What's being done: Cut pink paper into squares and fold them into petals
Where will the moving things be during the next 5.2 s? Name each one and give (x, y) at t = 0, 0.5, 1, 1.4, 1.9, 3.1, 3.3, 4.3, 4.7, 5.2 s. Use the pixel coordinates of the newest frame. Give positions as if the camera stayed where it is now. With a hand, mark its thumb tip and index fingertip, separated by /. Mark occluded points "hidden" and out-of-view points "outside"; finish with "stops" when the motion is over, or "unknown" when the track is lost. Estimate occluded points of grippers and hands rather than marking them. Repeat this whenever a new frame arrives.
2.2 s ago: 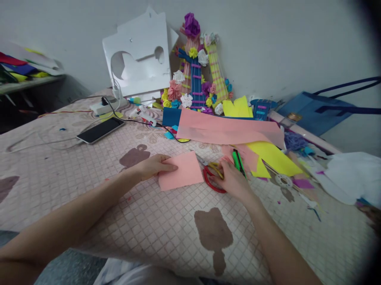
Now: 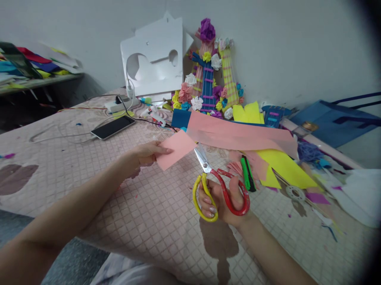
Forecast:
pink paper square: (176, 149) (175, 149) (175, 149) (175, 150) (176, 153) (178, 154) (178, 154) (181, 162) (182, 163) (182, 166)
left hand: (173, 152)/(176, 149) (171, 155)/(175, 151) (171, 155)/(174, 151) (171, 156)/(175, 151) (173, 158)/(176, 153) (174, 161)/(178, 156) (174, 162)/(178, 155) (176, 168)/(180, 162) (177, 170)/(181, 163) (177, 172)/(181, 167)
right hand: (239, 176)/(207, 190) (237, 176)/(209, 191) (230, 176)/(208, 191) (231, 177)/(206, 191) (231, 176)/(207, 192) (228, 177)/(206, 193) stops

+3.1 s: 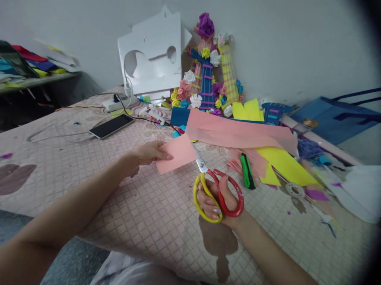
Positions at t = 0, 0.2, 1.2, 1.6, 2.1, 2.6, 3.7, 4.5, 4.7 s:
pink paper square: (177, 153) (177, 153) (180, 160) (181, 162) (181, 164) (182, 165) (192, 175) (193, 173) (193, 171)
red and yellow scissors: (210, 177) (209, 177) (209, 179) (210, 178) (211, 176) (216, 167) (223, 176) stops
left hand: (173, 160)/(177, 154) (172, 160)/(177, 154) (175, 167)/(179, 160) (176, 168)/(180, 162) (176, 170)/(180, 165) (177, 170)/(180, 165) (183, 167)/(179, 166) (181, 167)/(179, 162) (179, 163)/(177, 158)
right hand: (227, 175)/(205, 191) (227, 176)/(204, 192) (228, 174)/(205, 193) (228, 175)/(206, 191) (227, 173)/(205, 189) (215, 173)/(220, 169) (208, 174)/(213, 180) stops

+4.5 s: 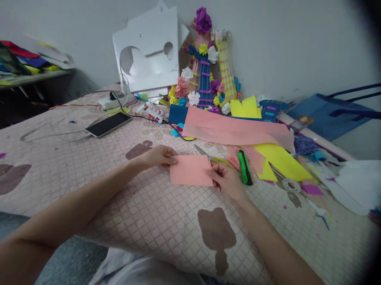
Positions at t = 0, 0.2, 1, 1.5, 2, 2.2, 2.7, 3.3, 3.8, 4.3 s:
pink paper square: (191, 170) (192, 169) (186, 164) (180, 167) (194, 176) (183, 180) (184, 175) (179, 181) stops
left hand: (179, 164)/(177, 160) (178, 160)/(176, 156) (176, 158)/(171, 156) (173, 158)/(170, 157) (182, 168)/(188, 143) (173, 160)/(184, 150) (183, 197)/(183, 200) (169, 196)/(167, 197) (176, 191)/(172, 191) (177, 191)/(173, 190)
right hand: (207, 170)/(212, 175) (208, 169)/(213, 175) (232, 156)/(234, 155) (202, 177)/(197, 165) (205, 186)/(200, 188) (193, 194)/(187, 195) (192, 197)/(190, 193) (191, 196)/(189, 199) (184, 191)/(188, 193) (183, 192)/(187, 193)

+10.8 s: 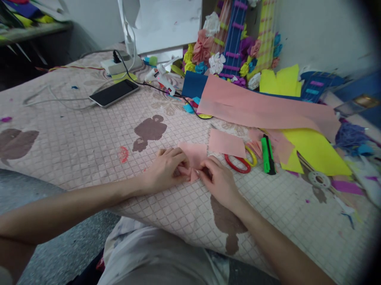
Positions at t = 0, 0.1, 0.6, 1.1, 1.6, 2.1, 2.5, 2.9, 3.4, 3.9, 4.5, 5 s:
left hand: (189, 175)/(186, 169) (189, 175)/(186, 169) (188, 183)/(187, 169) (192, 181)/(187, 171) (189, 173)/(187, 166) (186, 173)/(184, 171) (183, 182)/(181, 179) (184, 171)/(180, 173) (184, 168)/(185, 168) (185, 169)/(185, 167) (186, 171)/(187, 168) (182, 176)/(182, 178)

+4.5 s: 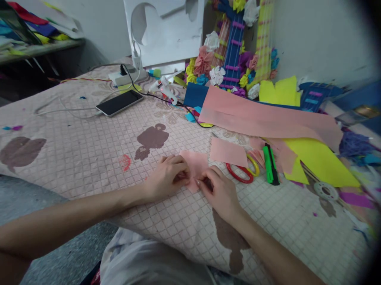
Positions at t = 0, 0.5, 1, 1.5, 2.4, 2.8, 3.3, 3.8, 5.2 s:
left hand: (188, 181)/(188, 178) (183, 185)/(184, 187) (185, 180)/(183, 181) (187, 179)/(185, 179) (190, 180)/(186, 178) (187, 180)/(187, 175) (186, 179)/(187, 176) (187, 180)/(187, 178) (191, 181)/(190, 173)
right hand: (199, 180)/(201, 183) (204, 186)/(201, 186) (202, 182)/(204, 186) (201, 181)/(203, 183) (201, 180)/(203, 183) (201, 180)/(203, 183) (202, 180)/(203, 183) (202, 180)/(202, 182) (192, 188)/(198, 178)

